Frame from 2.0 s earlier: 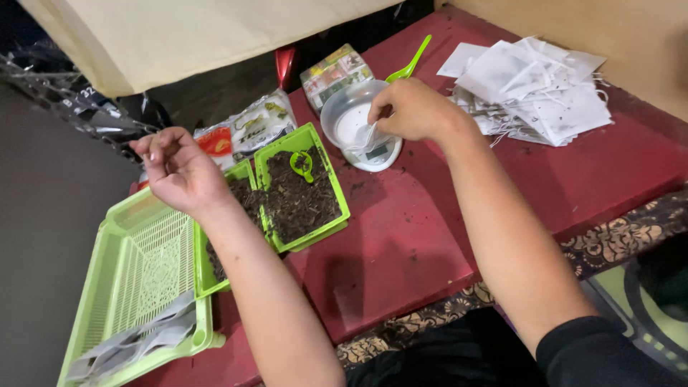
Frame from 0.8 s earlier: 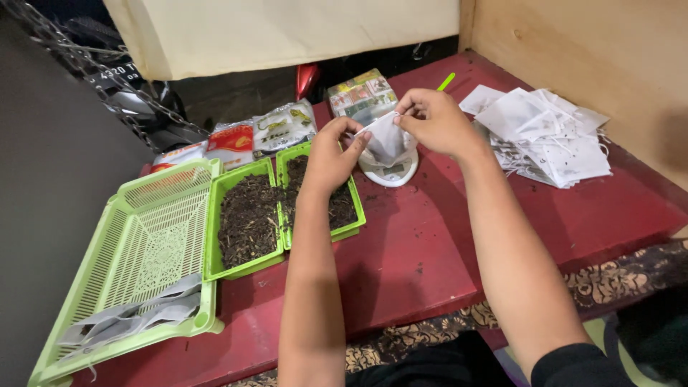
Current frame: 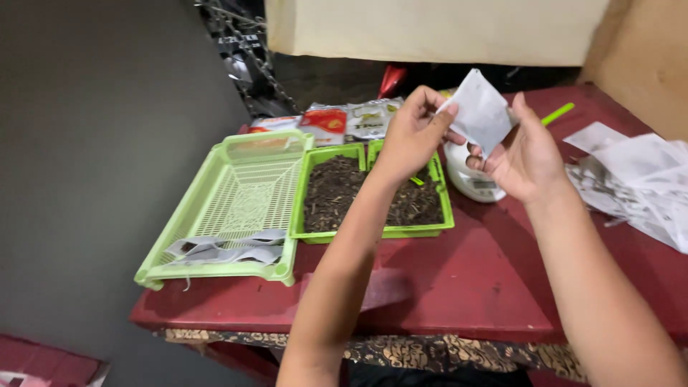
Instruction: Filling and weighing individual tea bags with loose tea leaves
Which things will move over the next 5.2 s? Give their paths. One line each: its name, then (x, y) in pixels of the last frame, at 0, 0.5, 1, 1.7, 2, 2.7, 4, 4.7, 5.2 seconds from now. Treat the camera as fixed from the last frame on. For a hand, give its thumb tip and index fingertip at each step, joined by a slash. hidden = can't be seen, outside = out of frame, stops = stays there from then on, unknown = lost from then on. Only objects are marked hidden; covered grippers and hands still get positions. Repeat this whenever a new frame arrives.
white tea bag: (478, 112) (350, 159) (234, 228) (224, 244) (212, 248) hidden hidden (206, 247) (206, 247)
white tea bag: hidden hidden hidden hidden hidden hidden (625, 119) (366, 124) (378, 146)
left hand: (454, 107)/(451, 107) (339, 140)/(327, 142) (222, 223)/(218, 229) (212, 256)/(217, 242) (208, 255)/(212, 246) (250, 227)/(254, 219) (602, 142)/(590, 121) (384, 117)/(394, 101) (389, 154)/(383, 132)
right hand: (516, 97)/(482, 114) (440, 165)/(429, 161) (435, 177)/(429, 178) (261, 239)/(262, 232) (220, 251)/(229, 243) (255, 221)/(267, 220) (647, 121)/(649, 114) (398, 144)/(392, 140) (422, 151)/(406, 135)

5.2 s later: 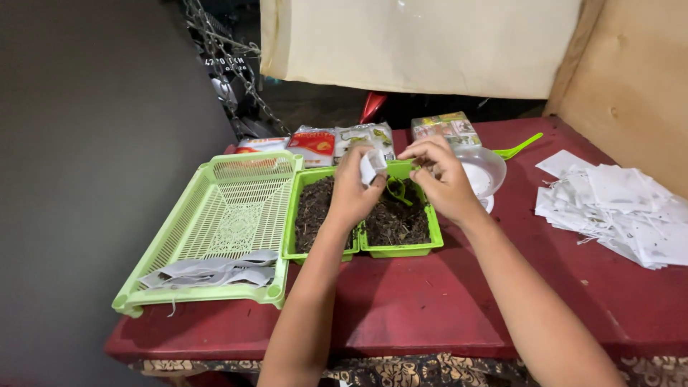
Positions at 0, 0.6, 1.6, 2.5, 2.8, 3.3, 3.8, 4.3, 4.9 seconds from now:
white tea bag: (372, 166) (393, 186) (381, 178) (366, 167) stops
green plastic spoon: (398, 192) hidden (400, 187) (409, 191) (399, 204) (395, 208) (396, 205) (400, 203) (410, 198)
left hand: (382, 174)/(377, 153) (379, 202)/(398, 169) (380, 192)/(382, 172) (372, 176)/(368, 165) stops
right hand: (415, 171)/(401, 156) (399, 189)/(392, 177) (408, 201)/(412, 199) (432, 150)/(430, 159) (417, 167)/(415, 172) (401, 176)/(403, 182) (400, 181)/(406, 184) (398, 187)/(398, 185) (409, 187)/(412, 183)

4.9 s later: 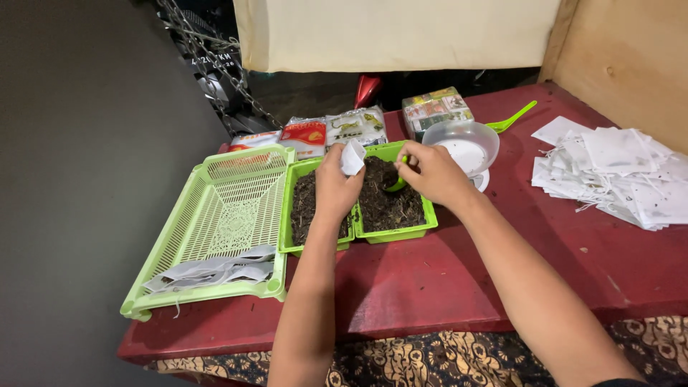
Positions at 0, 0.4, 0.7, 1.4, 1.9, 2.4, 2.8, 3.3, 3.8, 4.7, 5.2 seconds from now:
white tea bag: (353, 158) (354, 158) (354, 160) (359, 166) (357, 162) (357, 166) (357, 168) (365, 176) (367, 177) (347, 164) (348, 165)
green plastic spoon: (399, 181) (413, 155) (407, 167) (399, 172) (406, 168) (401, 167) (406, 160) (401, 166) (385, 164) (390, 145) (395, 160)
left hand: (359, 164)/(354, 156) (361, 165)/(356, 155) (361, 166)/(355, 156) (365, 177)/(359, 159) (370, 174)/(358, 154) (377, 172)/(360, 160) (367, 180)/(355, 164) (371, 190)/(365, 170) (376, 189)/(368, 172) (361, 170)/(343, 159) (361, 170)/(344, 160)
right hand: (397, 169)/(400, 164) (411, 156)/(411, 152) (408, 176)/(405, 173) (400, 165)/(398, 167) (403, 156)/(400, 165) (410, 138)/(407, 151) (427, 116)/(423, 133) (420, 119)/(415, 136) (390, 154)/(387, 152) (405, 145)/(413, 142) (407, 168)/(406, 169)

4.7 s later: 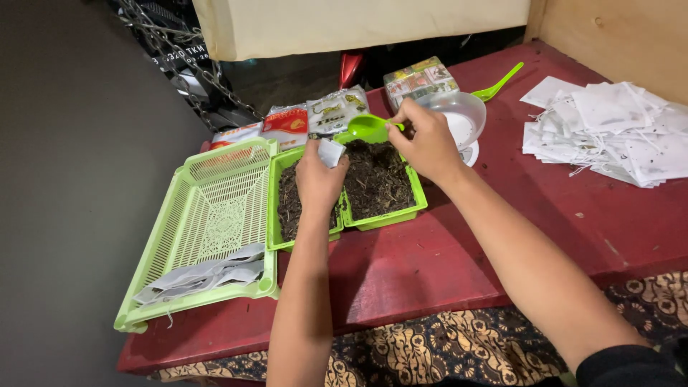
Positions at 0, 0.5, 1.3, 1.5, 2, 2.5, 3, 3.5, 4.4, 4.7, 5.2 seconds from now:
white tea bag: (330, 153) (332, 154) (331, 155) (333, 154) (340, 157) (345, 160) (353, 165) (349, 163) (341, 155) (337, 151) (318, 145)
green plastic spoon: (372, 129) (381, 143) (376, 151) (382, 156) (382, 152) (384, 141) (374, 147) (366, 147) (360, 129) (366, 111) (373, 136)
left hand: (345, 158)/(326, 148) (345, 158)/(326, 149) (345, 159)/(325, 146) (345, 159)/(327, 147) (350, 162)/(335, 150) (354, 172)/(343, 152) (361, 176)/(355, 151) (361, 171)/(355, 151) (361, 161)/(343, 143) (359, 160)/(341, 143) (342, 144)/(326, 136)
right hand: (388, 127)/(396, 123) (394, 150)/(393, 151) (384, 156)/(379, 151) (384, 153)/(380, 154) (392, 130)/(386, 133) (408, 103)/(403, 107) (385, 122)/(379, 125) (374, 137)/(367, 132) (381, 125)/(376, 121) (396, 108)/(392, 103) (387, 141)/(388, 137)

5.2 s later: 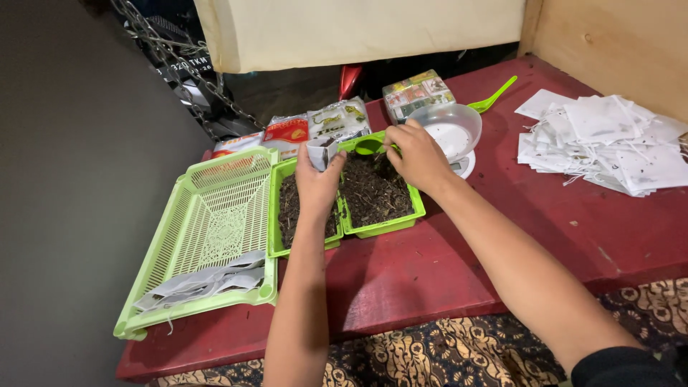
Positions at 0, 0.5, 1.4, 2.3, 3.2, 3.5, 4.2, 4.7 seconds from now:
white tea bag: (320, 155) (329, 158) (348, 168) (339, 164) (349, 163) (356, 165) stops
green plastic spoon: (374, 146) (364, 147) (392, 150) (356, 145) hidden hidden hidden hidden
left hand: (344, 154)/(328, 146) (350, 156)/(338, 147) (357, 181)/(348, 162) (358, 167)/(341, 151) (370, 177)/(348, 149) (381, 183)/(350, 143) (371, 159)/(358, 152) (367, 156)/(356, 157)
right hand: (388, 151)/(388, 148) (379, 150)/(375, 153) (408, 128)/(408, 133) (374, 144)/(377, 140) (360, 158)/(371, 168) (369, 157)/(367, 156) (378, 138)/(371, 141) (376, 152)/(373, 150)

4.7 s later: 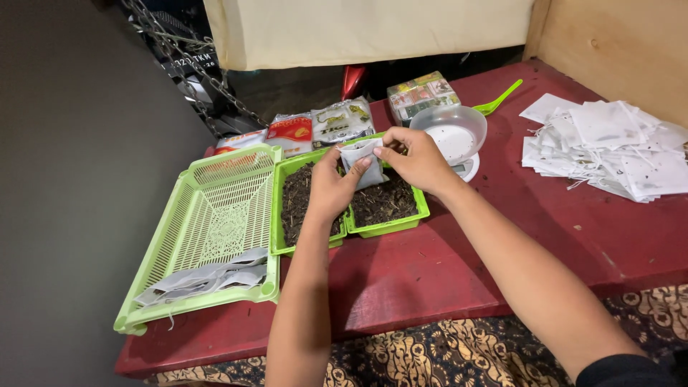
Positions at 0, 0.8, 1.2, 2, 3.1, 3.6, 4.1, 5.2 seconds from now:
white tea bag: (363, 163) (365, 158) (368, 153) (371, 145) (370, 154) (369, 149) (361, 126) (360, 130)
left hand: (371, 155)/(360, 155) (377, 160)/(364, 160) (383, 172)/(370, 169) (377, 155)/(375, 162) (347, 143)/(361, 148) (350, 146)/(362, 143) (358, 148)/(347, 142) (352, 145)/(346, 124)
right hand: (380, 150)/(377, 149) (381, 143)/(381, 141) (382, 137)/(382, 139) (376, 145)/(376, 145) (380, 129)/(376, 141) (377, 144)/(371, 138) (380, 139)/(381, 125) (381, 144)/(369, 113)

